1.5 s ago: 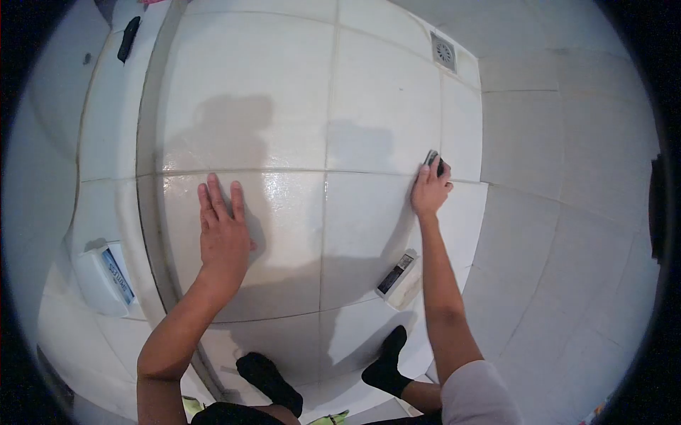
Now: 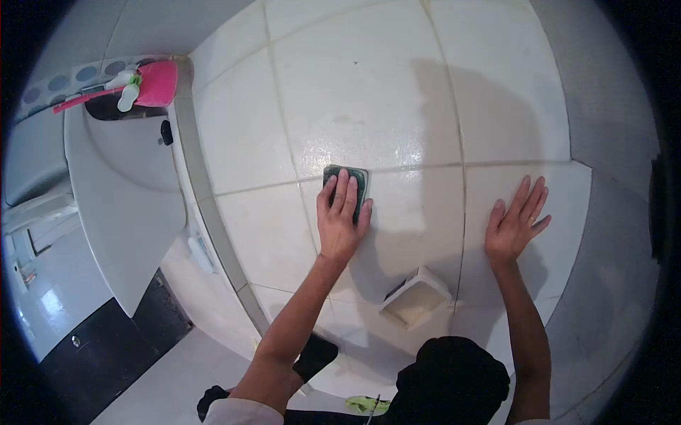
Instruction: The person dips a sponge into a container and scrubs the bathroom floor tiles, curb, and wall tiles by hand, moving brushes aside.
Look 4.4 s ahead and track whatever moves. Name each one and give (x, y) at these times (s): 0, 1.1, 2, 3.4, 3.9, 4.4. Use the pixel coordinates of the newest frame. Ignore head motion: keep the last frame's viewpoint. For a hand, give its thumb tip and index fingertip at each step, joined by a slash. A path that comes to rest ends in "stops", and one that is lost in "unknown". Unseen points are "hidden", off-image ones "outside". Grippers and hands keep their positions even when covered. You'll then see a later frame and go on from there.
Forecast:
dark green scouring sponge: (346, 189) (264, 162) (338, 140) (237, 183) (364, 158) (239, 197)
left hand: (363, 202)/(352, 179) (275, 171)/(268, 155) (352, 157)/(347, 136) (252, 183)/(236, 173) (371, 186)/(366, 155) (261, 213)/(241, 201)

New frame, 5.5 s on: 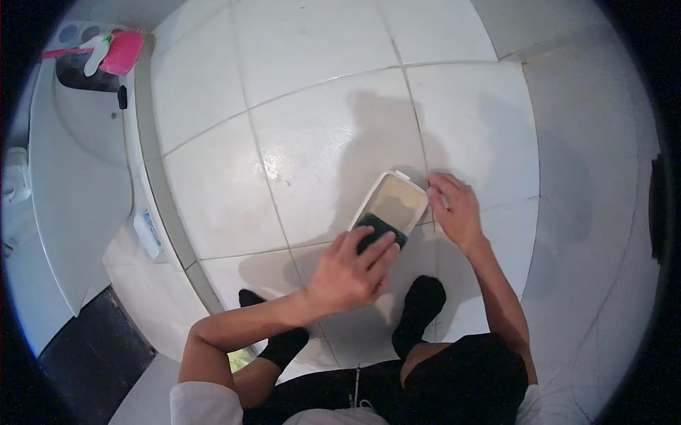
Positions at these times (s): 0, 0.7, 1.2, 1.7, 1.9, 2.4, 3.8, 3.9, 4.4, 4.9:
dark green scouring sponge: (380, 235) (398, 220) (378, 251) (301, 65) (339, 75) (394, 97) (187, 64) (258, 7) (227, 41) (160, 116)
left hand: (377, 271)/(393, 246) (396, 238)/(403, 215) (370, 276)/(380, 257) (321, 81)/(315, 62) (348, 101)/(346, 76) (415, 124)/(411, 93) (207, 71)/(196, 65) (276, 17)/(262, 6) (242, 50)/(229, 34) (170, 122)/(159, 110)
right hand: (434, 190)/(432, 174) (422, 200)/(419, 185) (423, 200)/(420, 184) (446, 138)/(442, 123) (454, 124)/(454, 104) (454, 118)/(457, 93) (454, 117)/(460, 89) (453, 118)/(460, 91) (454, 119)/(458, 93) (452, 114)/(458, 90)

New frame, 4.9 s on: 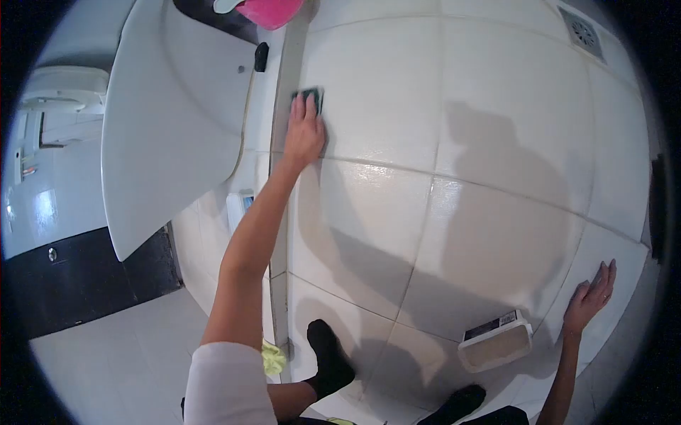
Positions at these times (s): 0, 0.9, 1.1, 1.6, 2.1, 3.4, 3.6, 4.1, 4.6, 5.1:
dark green scouring sponge: (309, 103) (320, 96) (321, 95) (294, 66) (298, 102) (288, 124) (292, 131) (338, 47) (301, 32) (312, 46)
left hand: (319, 117)/(309, 95) (314, 119)/(322, 99) (312, 123)/(328, 91) (287, 80)/(299, 55) (291, 121)/(287, 110) (272, 125)/(268, 104) (265, 132)/(271, 113) (284, 107)/(258, 90) stops
right hand: (590, 280)/(606, 262) (549, 172)/(563, 143) (523, 131)/(544, 106) (525, 131)/(545, 106) (525, 130)/(545, 104) (469, 143)/(506, 112) (347, 144)/(367, 118) (323, 62)/(332, 42) (297, 35)/(302, 25) outside

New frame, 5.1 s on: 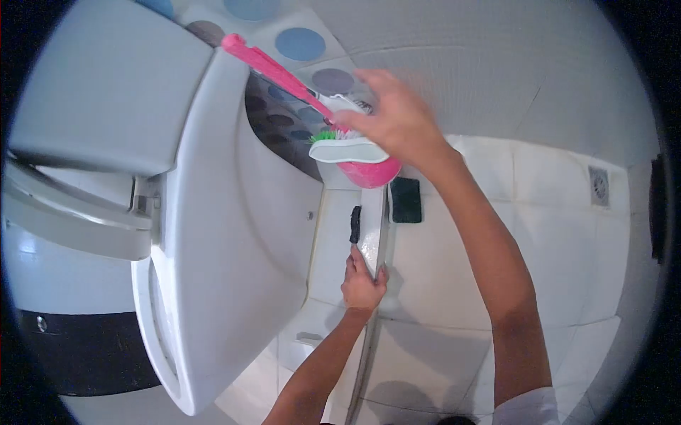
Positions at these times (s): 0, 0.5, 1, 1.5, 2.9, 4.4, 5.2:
pink toilet brush: (285, 80) (351, 51) (512, 93) (459, 92) (504, 188) (606, 170) (606, 170)
pink toilet brush holder: (370, 168) (370, 168) (370, 168) (399, 153) (408, 158) (555, 194) (555, 194)
green and white scrub brush: (348, 149) (348, 149) (348, 149) (348, 149) (348, 149) (416, 213) (574, 192)
right hand: (346, 113)/(359, 77) (331, 81)/(346, 81) (497, 93)/(500, 101) (438, 93)/(440, 104) (464, 160)/(461, 161) (428, 230)/(435, 209) (464, 231)/(479, 197)

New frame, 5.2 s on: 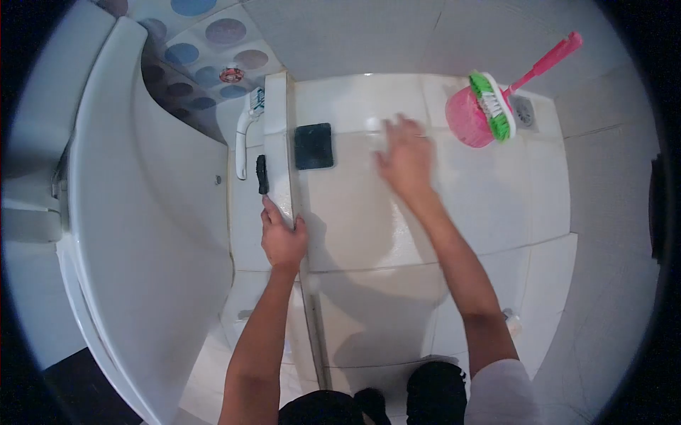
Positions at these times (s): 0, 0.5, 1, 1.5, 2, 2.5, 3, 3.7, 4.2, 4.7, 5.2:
dark green scouring sponge: (314, 146) (313, 135) (293, 99) (294, 85) (286, 101) (279, 93) (271, 84) (255, 61) (263, 78) (312, 73) (241, 68)
right hand: (378, 158)/(387, 121) (306, 143)/(314, 128) (294, 101)/(295, 99) (294, 90)/(295, 93) (274, 110)/(288, 86) (286, 101)/(276, 91) (276, 89)/(270, 79) (270, 66)/(261, 50) (271, 88)/(259, 74) (318, 84)/(301, 75) (250, 78)/(240, 65)

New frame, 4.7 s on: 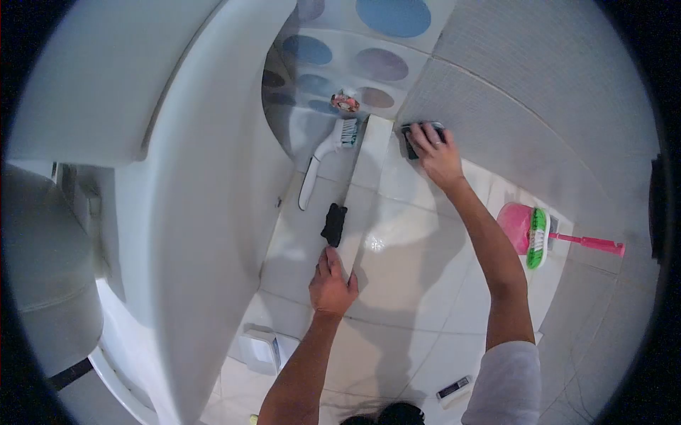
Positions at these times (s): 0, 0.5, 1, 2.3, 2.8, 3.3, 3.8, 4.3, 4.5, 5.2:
dark green scouring sponge: (421, 139) (366, 104) (397, 142) (375, 167) (388, 171) (396, 134) (390, 174) (395, 140) (389, 177) (394, 154)
right hand: (420, 151)/(408, 133) (370, 120)/(365, 97) (394, 157)/(385, 138) (363, 185)/(371, 160) (383, 169)/(388, 173) (397, 143)/(396, 138) (387, 180)/(393, 165) (396, 140)/(399, 128) (392, 182)/(396, 164) (391, 171)/(395, 149)

